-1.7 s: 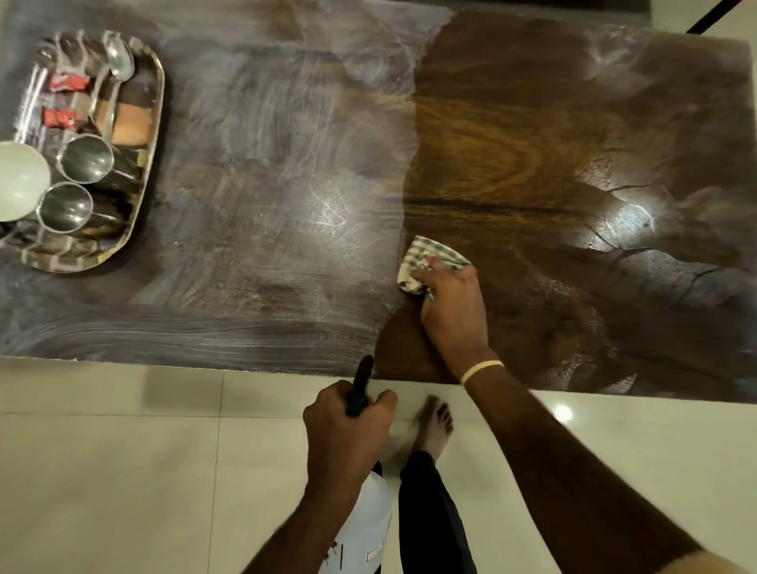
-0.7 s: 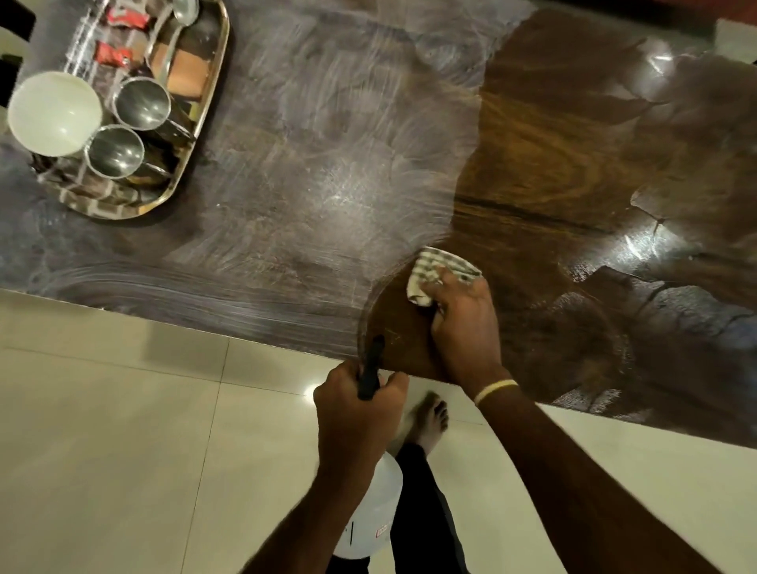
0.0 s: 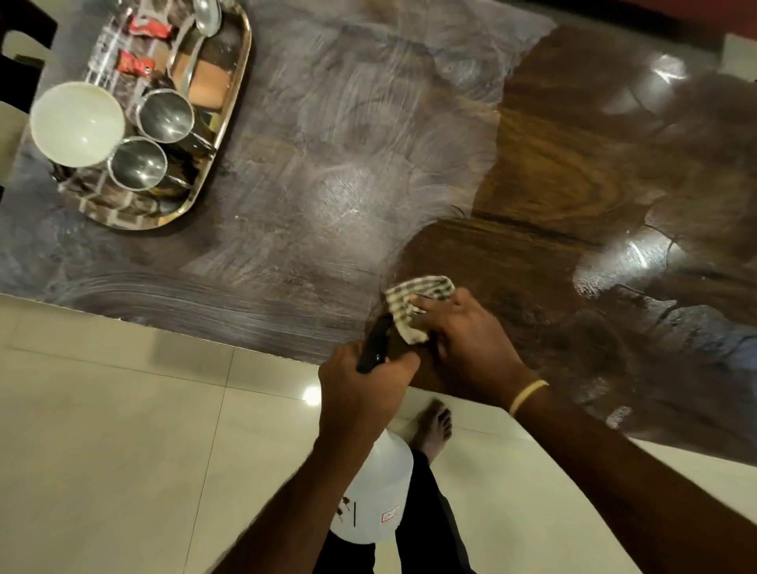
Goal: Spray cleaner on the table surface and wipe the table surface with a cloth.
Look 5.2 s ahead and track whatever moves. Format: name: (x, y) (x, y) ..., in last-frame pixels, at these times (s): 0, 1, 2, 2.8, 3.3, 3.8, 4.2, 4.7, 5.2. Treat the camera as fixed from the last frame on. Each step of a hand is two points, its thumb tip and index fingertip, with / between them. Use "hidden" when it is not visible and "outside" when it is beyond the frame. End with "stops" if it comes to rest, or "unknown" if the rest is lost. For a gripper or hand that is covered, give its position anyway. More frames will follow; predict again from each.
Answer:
white spray bottle with black nozzle: (374, 470) (408, 361) (470, 266) (483, 202) (469, 172) (441, 146) (426, 140) (428, 157) (417, 168)
green and white checkered cloth: (416, 304) (418, 246) (470, 179) (517, 55) (557, 28) (540, 21) (518, 19) (586, 17) (467, 11)
left hand: (409, 359)/(398, 377) (439, 252)/(432, 261) (487, 171)/(481, 184) (488, 123)/(494, 120) (490, 85)/(484, 102) (475, 65)/(462, 86) (467, 60)/(447, 84) (468, 80)/(450, 102) (448, 91)/(432, 110)
right hand: (441, 330)/(412, 317) (423, 287)/(402, 275) (489, 213)/(466, 199) (519, 86)/(506, 63) (554, 54)/(540, 34) (551, 43)/(537, 21) (539, 37)/(519, 17) (589, 31)/(576, 22) (476, 29)/(468, 8)

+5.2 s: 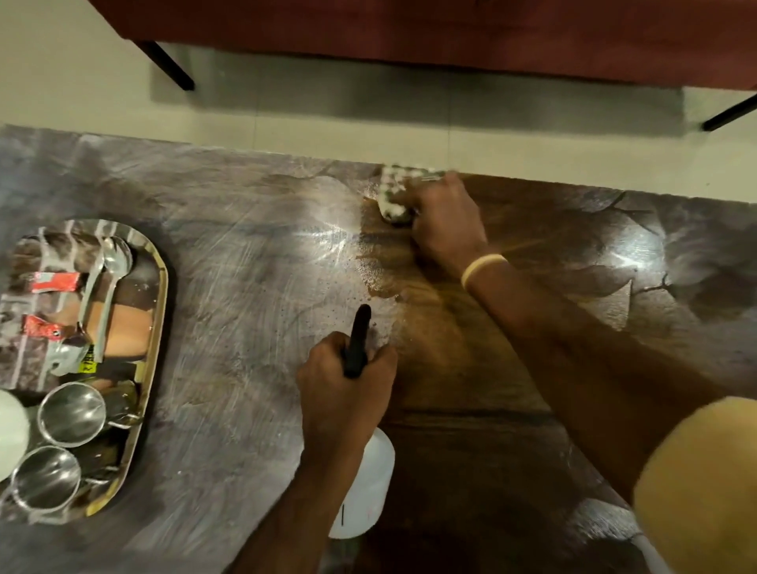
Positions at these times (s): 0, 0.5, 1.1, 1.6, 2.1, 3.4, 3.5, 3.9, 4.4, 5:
white spray bottle with black nozzle: (364, 465) (354, 505) (339, 569) outside outside outside outside outside outside (281, 564)
green and white checkered cloth: (403, 191) (427, 216) (390, 242) (389, 309) (402, 359) (331, 571) (361, 565) outside (306, 489) (366, 417)
left hand: (389, 341)/(375, 364) (363, 377)/(354, 397) (340, 441)/(324, 474) (340, 550)/(329, 570) outside outside outside outside outside outside/(279, 551)
right hand: (416, 208)/(404, 185) (431, 240)/(410, 219) (383, 291)/(369, 272) (403, 352)/(385, 328) (397, 410)/(378, 380) outside outside outside (309, 565)/(289, 544) (383, 477)/(351, 448)

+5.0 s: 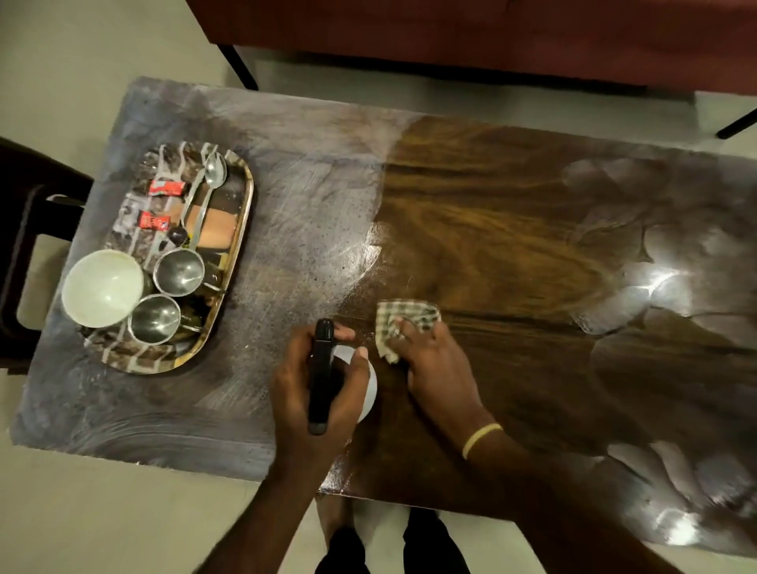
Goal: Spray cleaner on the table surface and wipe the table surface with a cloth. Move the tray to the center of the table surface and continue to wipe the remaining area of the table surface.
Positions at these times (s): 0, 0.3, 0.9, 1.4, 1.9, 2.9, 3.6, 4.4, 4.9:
white spray bottle with black nozzle: (341, 381) (322, 408) (277, 430) (283, 431) (276, 429) (286, 411) stops
green and white checkered cloth: (403, 324) (406, 385) (374, 406) (380, 393) (373, 405) stops
patterned serving tray with bowl, cups and spoons: (169, 257) (169, 257) (169, 257) (169, 257) (169, 257) (169, 261) (186, 258) (388, 220) (522, 272)
left hand: (359, 353)/(350, 336) (343, 383)/(329, 364) (295, 419)/(272, 393) (279, 430)/(260, 384) (273, 454)/(228, 394) (106, 358)/(117, 352) (123, 357)/(117, 347) (266, 249)/(273, 228) (405, 244)/(422, 232)
right hand: (419, 361)/(392, 336) (412, 421)/(388, 397) (366, 453)/(354, 411) (363, 457)/(360, 406) (324, 501)/(341, 408) (225, 149)/(229, 141) (245, 145)/(241, 143) (529, 173)/(523, 168) (660, 293)/(653, 281)

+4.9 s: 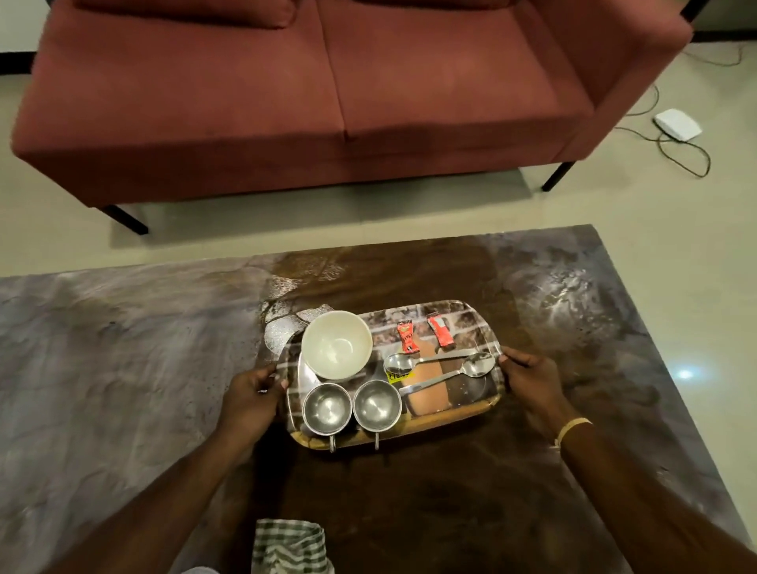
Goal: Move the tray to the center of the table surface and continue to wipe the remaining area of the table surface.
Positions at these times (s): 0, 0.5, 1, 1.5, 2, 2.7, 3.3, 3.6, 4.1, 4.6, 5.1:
white spray bottle with black nozzle: (199, 570) (199, 570) (199, 570) (199, 570) (199, 570) outside outside outside outside outside outside
green and white checkered cloth: (291, 548) (291, 548) (291, 548) (291, 548) (290, 564) (300, 545) (228, 532) (271, 540) outside (239, 560) (204, 546)
left hand: (286, 379)/(297, 365) (307, 379)/(312, 362) (298, 388)/(302, 376) (129, 509)/(133, 450) outside outside outside outside outside outside outside
right hand: (501, 361)/(495, 351) (505, 371)/(499, 364) (499, 371)/(494, 363) (482, 407)/(488, 387) outside outside/(292, 572) outside/(206, 561) outside/(236, 558) outside outside outside

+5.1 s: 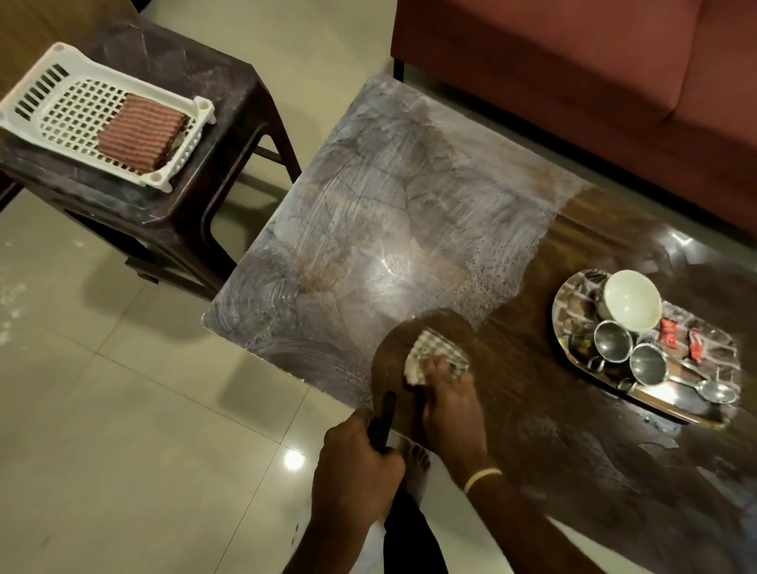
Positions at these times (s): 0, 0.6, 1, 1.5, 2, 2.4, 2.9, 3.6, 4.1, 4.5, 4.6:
white spray bottle with black nozzle: (364, 535) (390, 476) (427, 442) (457, 395) (471, 342) (488, 316) (496, 290) (457, 260) (443, 246) (411, 248) (411, 243)
green and white checkered cloth: (433, 356) (424, 328) (464, 307) (483, 274) (494, 232) (514, 218) (540, 186) (527, 168) (514, 146) (514, 187) (514, 186)
left hand: (388, 442)/(386, 443) (427, 393)/(427, 381) (446, 361)/(451, 356) (477, 311)/(477, 318) (500, 264)/(502, 269) (521, 242)/(517, 250) (521, 223)/(523, 223) (494, 183)/(491, 185) (472, 166)/(473, 170) (462, 162)/(443, 167) (457, 158)/(438, 163)
right hand: (429, 391)/(427, 353) (420, 358)/(414, 325) (466, 342)/(459, 306) (485, 300)/(480, 268) (497, 254)/(488, 228) (517, 246)/(510, 218) (551, 203)/(549, 180) (529, 193)/(525, 169) (511, 175)/(505, 156) (517, 206)/(510, 180) (515, 204)/(509, 181)

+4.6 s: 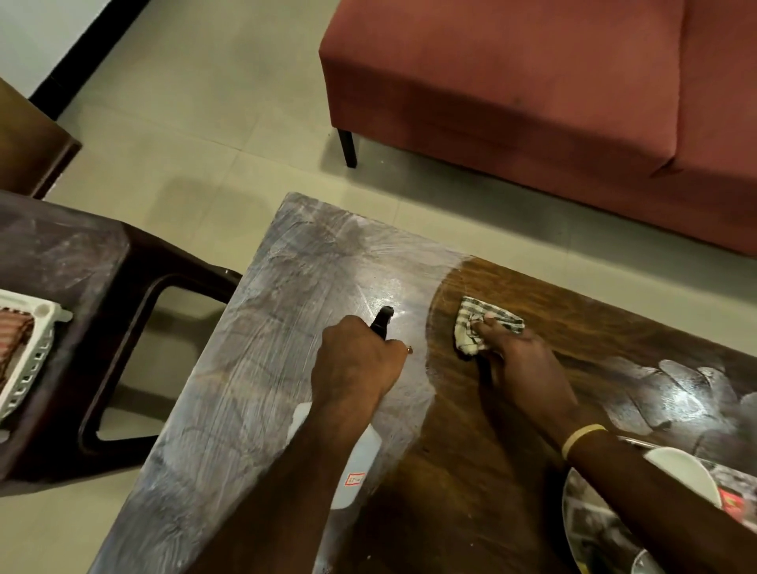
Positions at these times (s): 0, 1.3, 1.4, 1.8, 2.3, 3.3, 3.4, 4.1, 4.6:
white spray bottle with black nozzle: (349, 450) (305, 462) (309, 463) (296, 514) (272, 568) outside outside outside outside
green and white checkered cloth: (484, 324) (440, 278) (420, 254) (422, 320) (387, 390) (402, 431) (408, 400) (406, 398) (389, 391)
left hand: (393, 334)/(371, 334) (334, 349)/(333, 359) (331, 353)/(331, 361) (327, 383)/(320, 396) (304, 454)/(308, 446) (304, 517)/(289, 518) (307, 520)/(291, 515) (288, 549)/outside outside
right hand: (487, 356)/(476, 321) (444, 297)/(434, 272) (426, 283)/(415, 258) (433, 349)/(419, 319) (394, 412)/(377, 374) (419, 454)/(395, 414) (420, 432)/(401, 393) (409, 435)/(399, 397) (387, 435)/(380, 398)

